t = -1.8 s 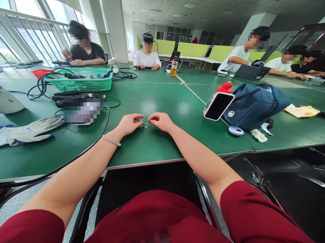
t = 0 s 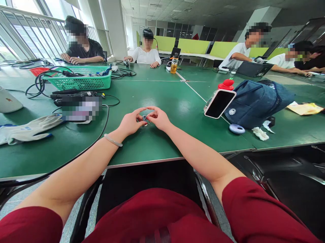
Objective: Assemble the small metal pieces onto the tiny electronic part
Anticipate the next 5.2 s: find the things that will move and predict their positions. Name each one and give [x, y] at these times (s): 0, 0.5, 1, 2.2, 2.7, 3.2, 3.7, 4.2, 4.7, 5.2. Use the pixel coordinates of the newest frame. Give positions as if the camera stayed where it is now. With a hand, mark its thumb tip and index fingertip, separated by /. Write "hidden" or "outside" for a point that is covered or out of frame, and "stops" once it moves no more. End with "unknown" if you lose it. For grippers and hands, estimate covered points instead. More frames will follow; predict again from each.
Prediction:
tiny blue circuit board: [144, 118] [144, 118] [137, 116] [142, 121] [143, 121] [142, 120] [142, 122] [142, 122] [137, 118] [139, 118]
left hand: [146, 123]/[146, 109] [147, 121]/[146, 107] [141, 118]/[143, 117] [147, 126]/[144, 121] [147, 125]/[144, 120] [144, 124]/[142, 120] [146, 126]/[143, 122] [146, 126]/[144, 122] [140, 121]/[137, 118] [141, 121]/[139, 117]
right hand: [147, 118]/[146, 109] [146, 119]/[145, 106] [151, 121]/[150, 122] [146, 118]/[145, 120] [146, 119]/[144, 121] [147, 124]/[147, 125] [146, 120]/[145, 122] [146, 121]/[146, 121] [143, 126]/[142, 123] [144, 121]/[143, 121]

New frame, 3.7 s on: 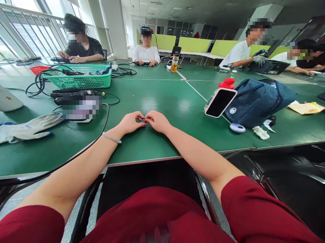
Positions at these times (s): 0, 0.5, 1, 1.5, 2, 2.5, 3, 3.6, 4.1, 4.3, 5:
left hand: [146, 124]/[144, 121] [146, 124]/[144, 121] [140, 120]/[137, 117] [141, 120]/[140, 116] [145, 119]/[143, 116] [145, 118]/[141, 115] [145, 119]/[142, 115] [145, 122]/[142, 117] [146, 124]/[143, 120] [146, 125]/[143, 120] [146, 121]/[144, 116]

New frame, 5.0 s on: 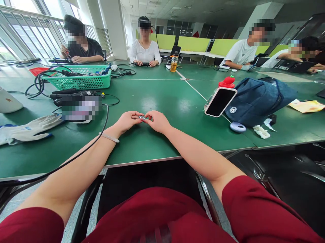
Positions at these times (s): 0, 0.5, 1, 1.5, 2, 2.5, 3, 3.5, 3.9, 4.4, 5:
tiny blue circuit board: [143, 118] [139, 118] [133, 115] [127, 113] [122, 111] [154, 111] [147, 111] [144, 107] [145, 106] [145, 107] [147, 108]
left hand: [146, 121]/[144, 116] [143, 119]/[143, 116] [107, 113]/[110, 111] [109, 111]/[108, 111] [124, 111]/[125, 111] [154, 106]/[155, 107] [148, 103]/[151, 108] [147, 107]/[149, 107] [147, 106]/[149, 105] [147, 108]/[148, 105] [149, 110]/[150, 106]
right hand: [144, 120]/[145, 119] [140, 121]/[143, 121] [144, 119]/[145, 121] [145, 119]/[145, 121] [145, 119]/[144, 119] [148, 118]/[148, 111] [148, 116]/[149, 117] [150, 116]/[151, 116] [150, 113]/[150, 114] [151, 112]/[149, 114] [151, 108]/[150, 109]

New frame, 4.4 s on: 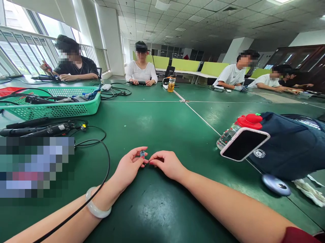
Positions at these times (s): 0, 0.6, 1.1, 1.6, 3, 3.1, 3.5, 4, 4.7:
tiny blue circuit board: [142, 154] [146, 156] [149, 158] [148, 157] [148, 158] [148, 158] [148, 158] [148, 159] [142, 156]
small silver metal piece: hidden [152, 174] [152, 174] [152, 174] [152, 174] [152, 174] [152, 174] [152, 174] [149, 168]
left hand: [146, 157]/[147, 148] [148, 159]/[149, 149] [150, 162]/[151, 151] [153, 162]/[151, 151] [151, 162]/[154, 154] [151, 162]/[153, 154] [151, 162]/[154, 154] [151, 162]/[151, 152] [144, 159]/[146, 152]
right hand: [151, 161]/[149, 164] [152, 157]/[150, 157] [152, 157]/[153, 153] [153, 156]/[150, 155] [151, 159]/[150, 159] [150, 159]/[150, 158] [151, 159]/[152, 158] [151, 161]/[151, 156] [148, 171]/[145, 170]

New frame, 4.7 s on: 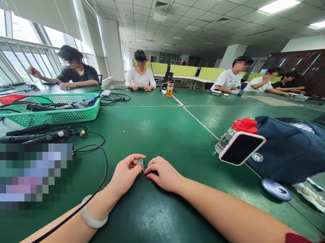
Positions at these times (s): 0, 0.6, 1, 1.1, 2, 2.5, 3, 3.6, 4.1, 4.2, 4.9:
tiny blue circuit board: [141, 162] [140, 159] [139, 158] [139, 158] [143, 161] [144, 163] [139, 157] [138, 156] [143, 160] [143, 159] [140, 158]
left hand: [142, 165]/[145, 158] [144, 161]/[144, 155] [143, 160]/[143, 154] [143, 160]/[143, 154] [145, 163]/[147, 157] [146, 164]/[146, 160] [140, 157]/[138, 154] [138, 157]/[138, 152] [144, 158]/[143, 153] [144, 159]/[144, 153] [141, 160]/[143, 152]
right hand: [146, 177]/[144, 176] [145, 178]/[143, 175] [143, 183]/[137, 177] [144, 181]/[139, 181] [148, 173]/[145, 168] [148, 171]/[149, 174] [150, 165]/[148, 170] [146, 176]/[141, 169] [149, 173]/[141, 166] [149, 173]/[142, 167] [146, 173]/[145, 172]

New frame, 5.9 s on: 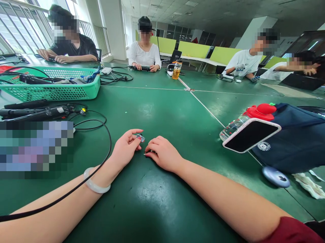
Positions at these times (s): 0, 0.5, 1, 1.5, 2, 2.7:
tiny blue circuit board: [140, 138] [141, 138] [141, 138] [145, 144] stops
left hand: [143, 138]/[143, 132] [143, 139]/[144, 133] [143, 139]/[145, 134] [148, 146]/[146, 141] [149, 148]/[148, 143] [150, 148]/[148, 144]
right hand: [145, 154]/[145, 153] [144, 154]/[145, 154] [146, 150]/[146, 152] [150, 142]/[148, 143] [148, 145]/[148, 145] [148, 145]/[147, 142]

